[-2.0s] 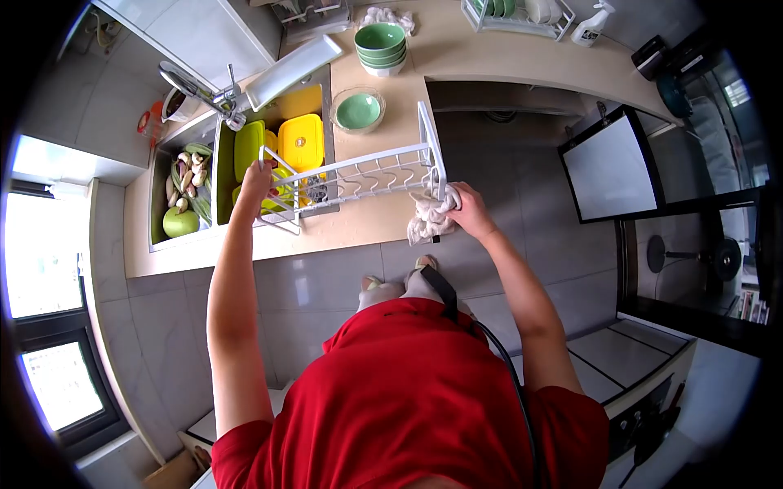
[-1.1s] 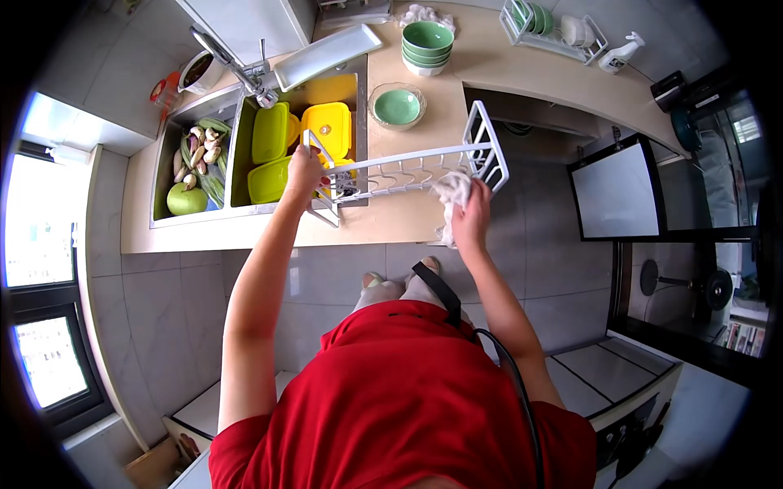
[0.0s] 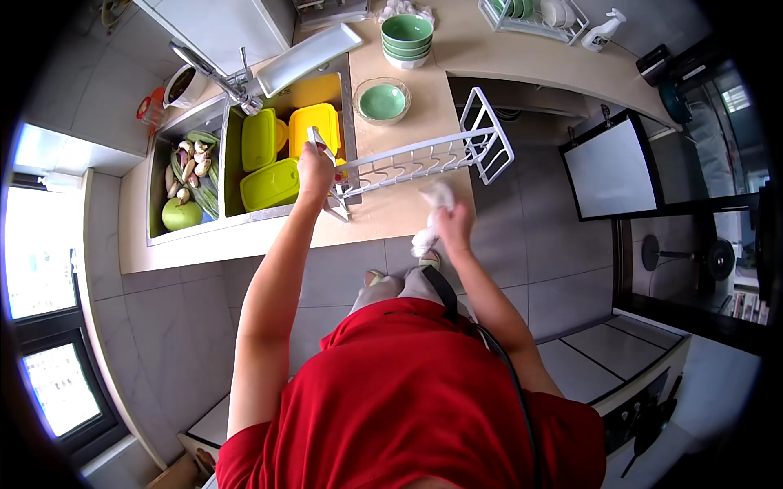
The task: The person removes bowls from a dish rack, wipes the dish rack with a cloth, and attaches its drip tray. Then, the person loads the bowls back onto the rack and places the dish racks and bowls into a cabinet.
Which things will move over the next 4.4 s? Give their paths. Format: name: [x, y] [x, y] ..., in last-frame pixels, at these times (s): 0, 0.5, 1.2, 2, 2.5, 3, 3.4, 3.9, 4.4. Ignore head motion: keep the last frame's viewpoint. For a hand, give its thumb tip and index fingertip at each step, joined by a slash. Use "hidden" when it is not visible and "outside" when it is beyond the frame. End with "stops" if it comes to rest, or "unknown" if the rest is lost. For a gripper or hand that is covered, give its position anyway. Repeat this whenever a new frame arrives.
off-white wiping cloth: [433, 211] [430, 208] [426, 169] [358, 189] [353, 188] [337, 200] [364, 220] [344, 211] [339, 203]
right hand: [439, 211]/[441, 196] [450, 211]/[446, 193] [440, 176]/[443, 151] [377, 196]/[379, 164] [369, 194]/[373, 159] [354, 201]/[342, 178] [382, 210]/[370, 199] [350, 229]/[340, 206] [353, 206]/[344, 187]

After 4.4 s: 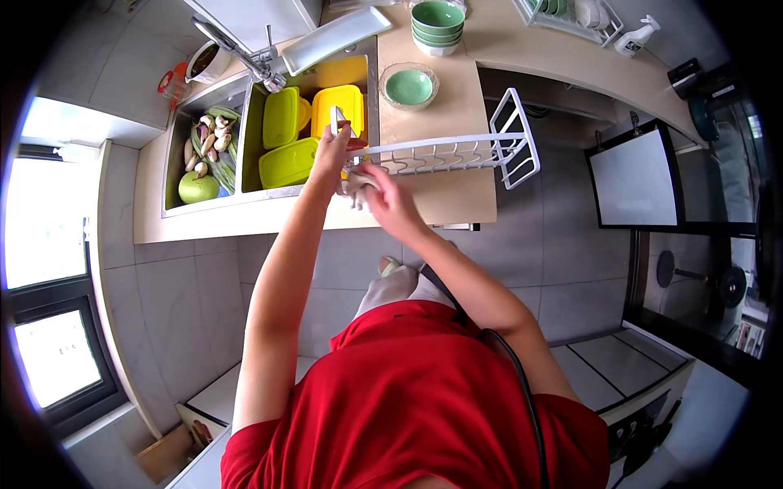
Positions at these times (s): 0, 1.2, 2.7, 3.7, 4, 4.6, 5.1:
white wire dish rack: [429, 155] [430, 157] [418, 164] [426, 171] stops
off-white wiping cloth: [357, 187] [383, 201] [270, 189] [339, 167] [339, 190] [340, 198] [342, 203]
left hand: [348, 126]/[348, 125] [349, 126]/[350, 130] [229, 210]/[248, 185] [355, 184]/[349, 172] [339, 196]/[334, 187] [345, 204]/[337, 201] [347, 219]/[348, 216]
right hand: [371, 191]/[363, 171] [396, 211]/[383, 203] [415, 173]/[422, 168] [421, 176]/[423, 174] [418, 173]/[420, 172] [415, 176]/[419, 171] [421, 181]/[424, 176]

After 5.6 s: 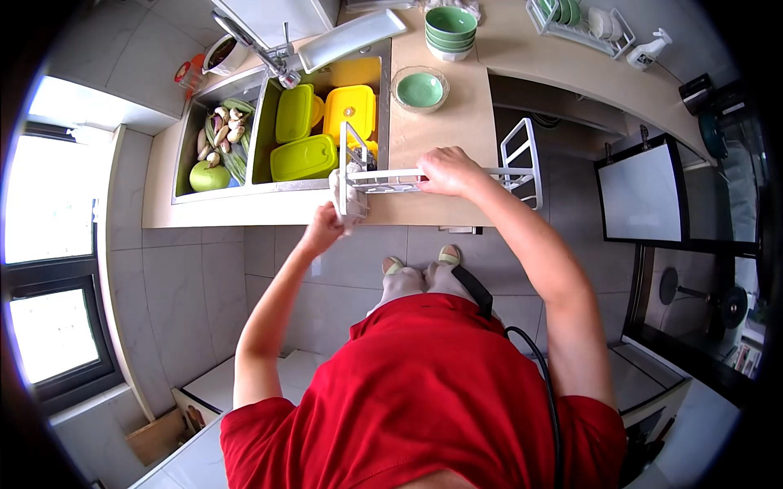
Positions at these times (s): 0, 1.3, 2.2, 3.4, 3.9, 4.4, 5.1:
off-white wiping cloth: [347, 198] [311, 236] [352, 228] [382, 217] [376, 228] [375, 231] [378, 209]
left hand: [345, 224]/[350, 216] [322, 179]/[318, 184] [353, 193]/[343, 200] [366, 186]/[355, 190] [363, 179]/[352, 185] [363, 178]/[352, 183] [369, 178]/[358, 181]
right hand: [425, 186]/[429, 180] [415, 189]/[418, 169] [364, 232]/[366, 220] [380, 206]/[383, 198] [376, 216]/[373, 209] [377, 231]/[363, 218] [382, 202]/[381, 189]

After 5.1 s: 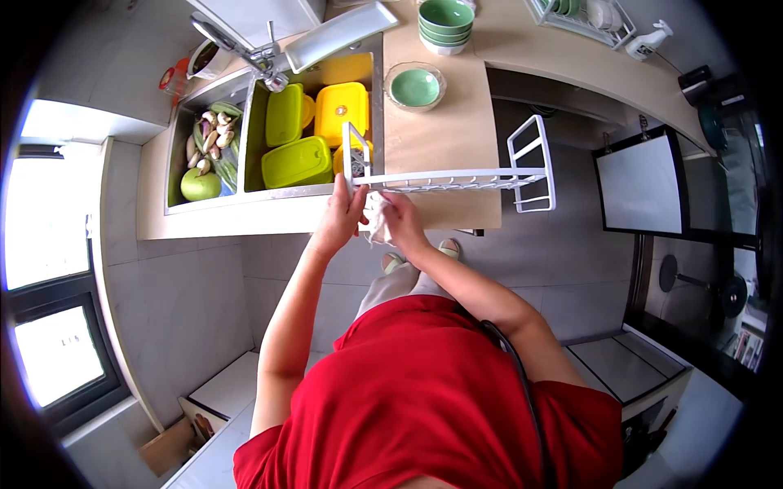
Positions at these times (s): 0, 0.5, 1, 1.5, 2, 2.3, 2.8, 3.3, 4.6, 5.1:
white wire dish rack: [447, 180] [450, 180] [445, 173] [441, 181] [435, 189] [435, 190] [397, 182] [378, 187] [385, 178] [384, 176]
off-white wiping cloth: [377, 218] [428, 227] [478, 202] [469, 203] [589, 206] [603, 199] [591, 192] [488, 171] [483, 186] [482, 185]
left hand: [367, 189]/[355, 192] [368, 182]/[362, 185] [363, 174]/[362, 177] [358, 182]/[355, 180] [351, 185]/[351, 189] [343, 187]/[344, 194] [300, 203]/[300, 207] [294, 200]/[298, 206] [299, 184]/[303, 200] [301, 184]/[305, 199]
right hand: [381, 210]/[379, 196] [451, 220]/[449, 212] [497, 223]/[494, 211] [489, 210]/[488, 185] [650, 211]/[646, 189] [665, 208]/[660, 186] [637, 186]/[630, 164] [499, 154]/[496, 139] [477, 166]/[482, 161] [474, 173]/[480, 160]

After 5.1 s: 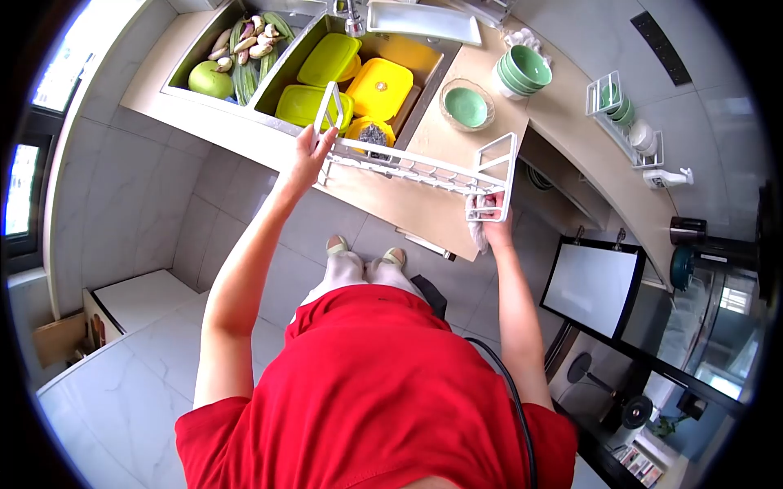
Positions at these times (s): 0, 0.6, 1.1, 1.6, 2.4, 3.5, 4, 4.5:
white wire dish rack: [414, 166] [411, 166] [419, 163] [422, 163] [409, 168] [394, 163] [403, 167] [414, 166]
off-white wiping cloth: [478, 218] [522, 219] [494, 222] [523, 214] [514, 188] [331, 94] [319, 130] [336, 140]
left hand: [336, 130]/[327, 146] [334, 124]/[327, 139] [339, 123]/[330, 140] [341, 121]/[328, 140] [291, 85]/[328, 105] [321, 110]/[336, 128] [325, 110]/[342, 121] [328, 108]/[346, 120]
right hand: [476, 204]/[487, 196] [542, 211]/[546, 201] [492, 224]/[504, 231] [522, 218]/[532, 209] [525, 169]/[509, 166] [332, 79]/[337, 73] [302, 161]/[298, 149] [304, 176]/[308, 173]

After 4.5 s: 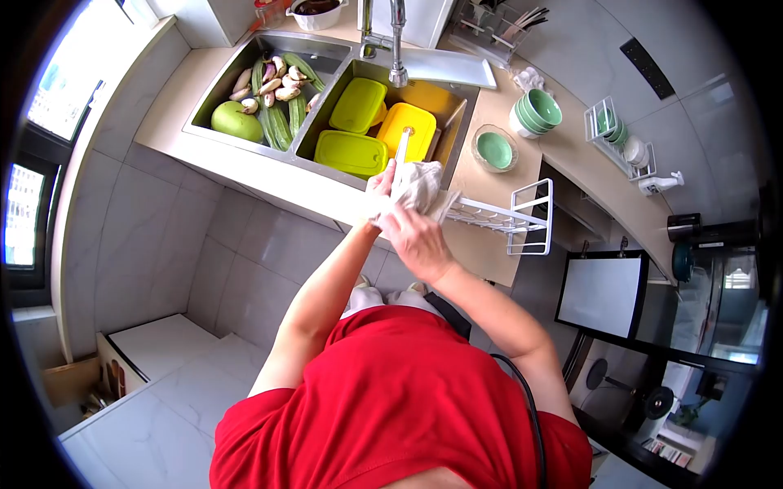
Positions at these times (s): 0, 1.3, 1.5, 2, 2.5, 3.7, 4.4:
white wire dish rack: [472, 211] [493, 206] [486, 209] [472, 216] stops
off-white wiping cloth: [416, 193] [545, 261] [534, 282] [522, 264] [600, 306] [466, 230] [470, 234]
left hand: [390, 159]/[406, 171] [419, 178]/[421, 174] [405, 211]/[403, 212] [392, 234]/[396, 237] [395, 186]/[378, 169] [399, 203]/[391, 173] [399, 203]/[392, 171]
right hand: [387, 226]/[391, 223] [544, 248]/[549, 243] [528, 259]/[535, 251] [512, 267]/[522, 252] [621, 302]/[618, 294] [505, 212]/[511, 200] [507, 221]/[517, 212]

